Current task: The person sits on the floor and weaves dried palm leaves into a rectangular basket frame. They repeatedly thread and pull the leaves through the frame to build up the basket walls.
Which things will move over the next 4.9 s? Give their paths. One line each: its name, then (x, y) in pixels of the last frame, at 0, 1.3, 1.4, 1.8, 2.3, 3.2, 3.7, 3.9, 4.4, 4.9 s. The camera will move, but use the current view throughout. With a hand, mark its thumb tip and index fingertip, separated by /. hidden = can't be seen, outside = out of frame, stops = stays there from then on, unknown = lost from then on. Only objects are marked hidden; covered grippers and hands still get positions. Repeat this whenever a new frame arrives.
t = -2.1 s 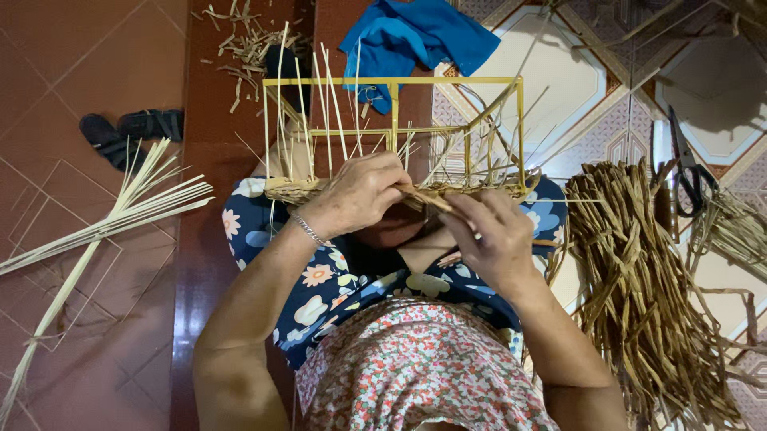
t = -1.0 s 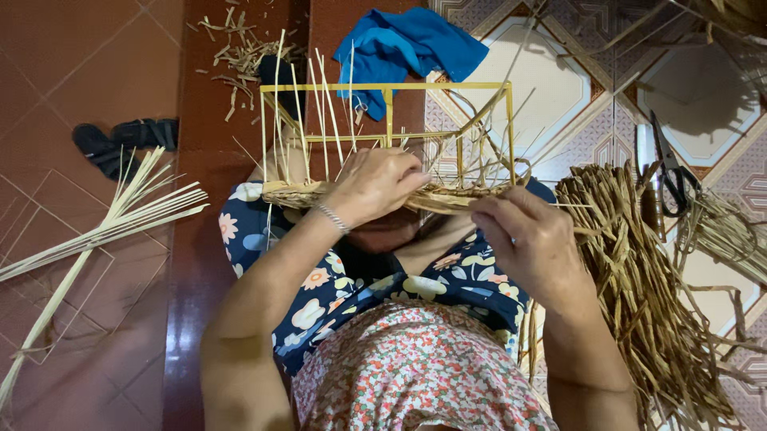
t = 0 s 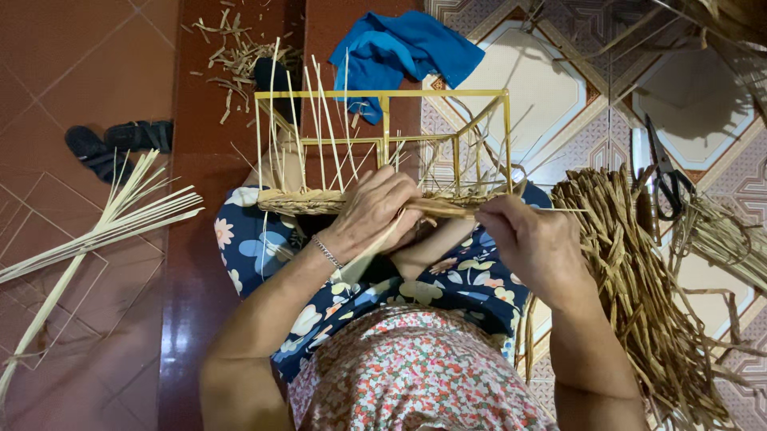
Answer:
yellow rectangular basket frame with partly woven wall: (385, 152) (389, 152) (388, 153) (395, 165) (388, 170) (397, 148) stops
left hand: (417, 216)/(415, 200) (412, 181)/(406, 183) (412, 178)/(407, 178) (395, 189)/(396, 186) (377, 216)/(381, 198) (399, 210)/(405, 208) (403, 212)/(403, 207) (411, 197)/(411, 194) (418, 186)/(429, 180) (404, 213)/(440, 179)
right hand: (483, 212)/(493, 207) (446, 220)/(449, 206) (451, 221)/(449, 210) (473, 292)/(487, 286) (639, 225)/(645, 222) (458, 234)/(473, 228) (425, 193)/(439, 195) (426, 199)/(438, 200) (454, 214)/(457, 202) (463, 231)/(464, 214)

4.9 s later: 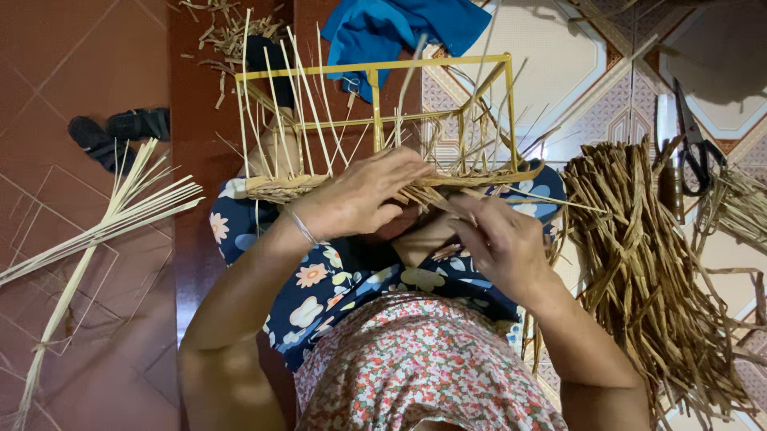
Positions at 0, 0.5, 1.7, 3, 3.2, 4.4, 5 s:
left hand: (393, 204)/(430, 166) (405, 200)/(430, 167) (437, 191)/(433, 165) (413, 207)/(420, 201) (419, 191)/(416, 188) (394, 195)/(395, 172) (400, 188)/(394, 168)
right hand: (454, 223)/(454, 205) (462, 210)/(467, 199) (489, 174)/(500, 170) (432, 180)/(451, 185) (435, 180)/(452, 185) (472, 189)/(495, 160) (440, 180)/(451, 173)

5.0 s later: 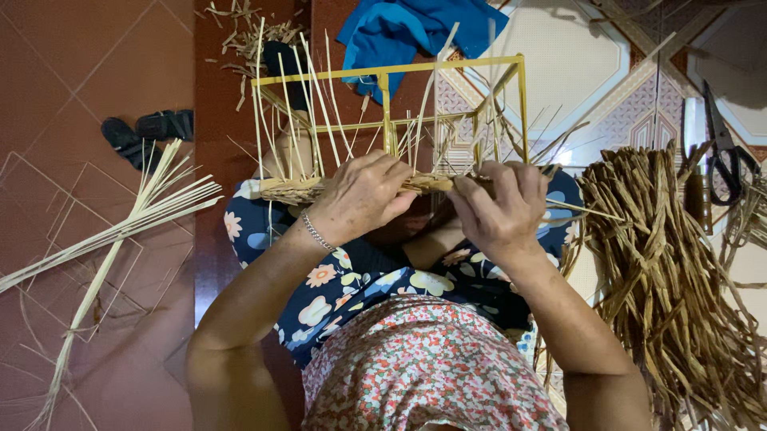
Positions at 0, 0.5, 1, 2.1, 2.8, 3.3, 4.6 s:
yellow rectangular basket frame with partly woven wall: (388, 132) (388, 132) (389, 137) (392, 145) (399, 162) (402, 150) (386, 139)
dried brown palm leaf strip: hidden hidden hidden hidden (668, 222) (673, 193) hidden
left hand: (411, 194)/(405, 174) (411, 187)/(408, 181) (407, 187)/(402, 181) (435, 196)/(435, 190) (417, 208)/(413, 201) (426, 206)/(426, 198) (430, 178)/(427, 163)
right hand: (451, 188)/(461, 180) (452, 189)/(462, 184) (448, 196)/(458, 171) (460, 197)/(463, 189) (671, 189)/(677, 187) (669, 188)/(666, 189) (452, 196)/(453, 192)

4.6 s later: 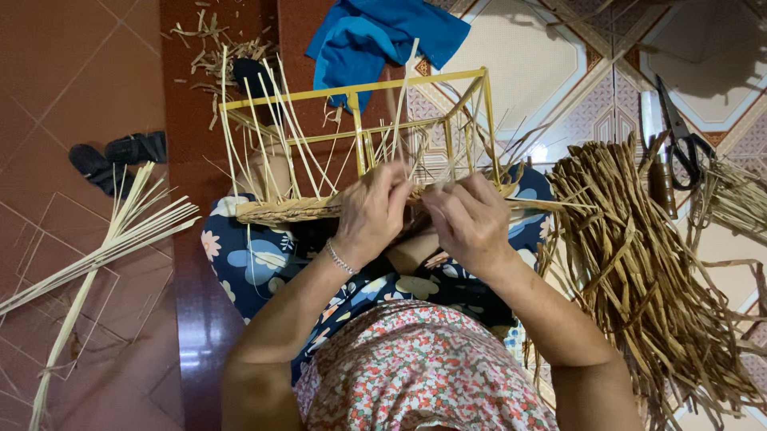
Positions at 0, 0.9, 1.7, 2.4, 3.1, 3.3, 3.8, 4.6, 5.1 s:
left hand: (407, 184)/(404, 170) (444, 187)/(440, 186) (429, 210)/(431, 193) (421, 207)/(418, 201) (421, 171)/(423, 167) (424, 200)/(427, 188) (426, 184)/(420, 134) (458, 227)/(453, 212) (453, 208)/(471, 177)
right hand: (429, 200)/(430, 196) (467, 231)/(470, 216) (471, 204)/(492, 202) (460, 193)/(485, 190) (606, 213)/(613, 211) (573, 212)/(593, 206) (484, 221)/(490, 221) (490, 203)/(494, 182) (530, 194)/(538, 177)

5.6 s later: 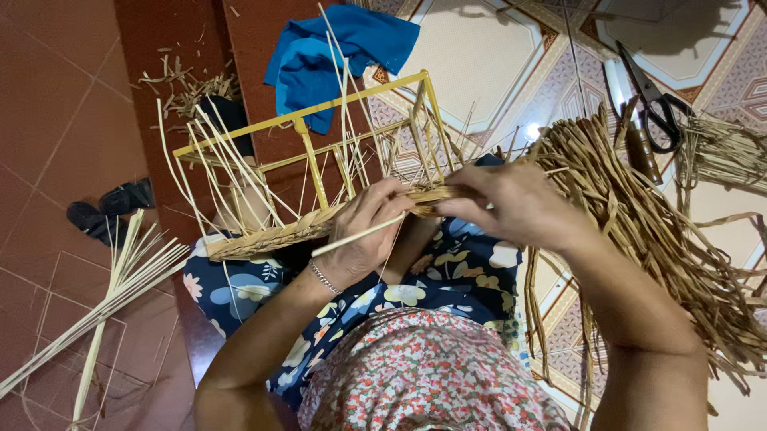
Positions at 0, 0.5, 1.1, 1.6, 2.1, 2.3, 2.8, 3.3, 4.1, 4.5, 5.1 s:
yellow rectangular basket frame with partly woven wall: (318, 168) (318, 172) (321, 172) (320, 171) (321, 169) (320, 167) (319, 170) (324, 166) (345, 176) stops
left hand: (399, 215)/(403, 205) (407, 186)/(395, 161) (411, 189)/(418, 175) (417, 212)/(437, 183) (424, 201)/(435, 174) (425, 199)/(429, 184) (423, 187)/(420, 186) (417, 185)/(411, 158) (317, 303)/(313, 296) (305, 333)/(298, 322) (332, 317)/(324, 300)
right hand: (451, 211)/(461, 192) (441, 199)/(455, 194) (454, 225)/(463, 213) (471, 210)/(460, 198) (468, 179)/(476, 175) (462, 189)/(467, 171) (467, 208)/(481, 199) (556, 210)/(560, 219) (566, 172)/(572, 170) (581, 153)/(582, 156) (527, 191)/(536, 183)

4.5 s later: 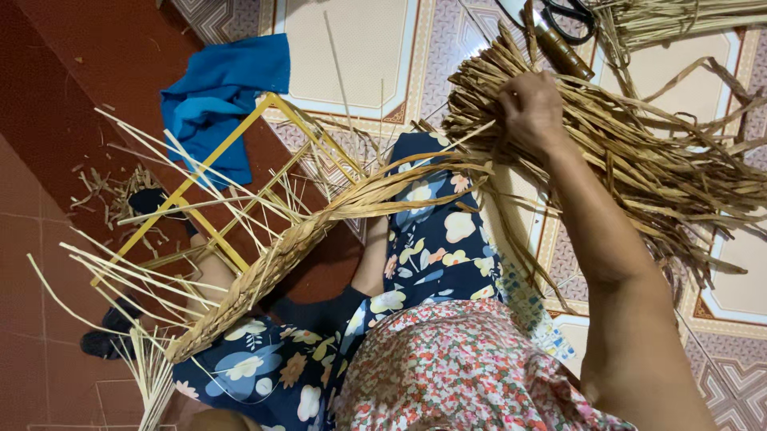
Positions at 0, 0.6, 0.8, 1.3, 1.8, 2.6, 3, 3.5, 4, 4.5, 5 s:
yellow rectangular basket frame with partly woven wall: (240, 225) (240, 225) (240, 225) (219, 221) (213, 220) (214, 224) stops
dried brown palm leaf strip: hidden (521, 151) (514, 105) (442, 151) hidden hidden hidden hidden hidden hidden hidden
left hand: (268, 394)/(255, 388) (288, 368)/(270, 357) (299, 332)/(281, 322) (333, 216)/(313, 193) (338, 219)/(333, 208) (332, 178)/(288, 142) (339, 185)/(335, 166) (335, 182)/(336, 161) (332, 183)/(334, 173) (334, 186)/(336, 173) (336, 190)/(337, 178)
right hand: (486, 76)/(489, 78) (436, 148)/(439, 136) (448, 77)/(453, 78) (365, 174)/(370, 164) (349, 199)/(354, 184) (374, 166)/(376, 154) (392, 178)/(383, 169) (397, 209)/(396, 204) (400, 169)/(374, 147) (403, 191)/(393, 183) (386, 202)/(376, 188)

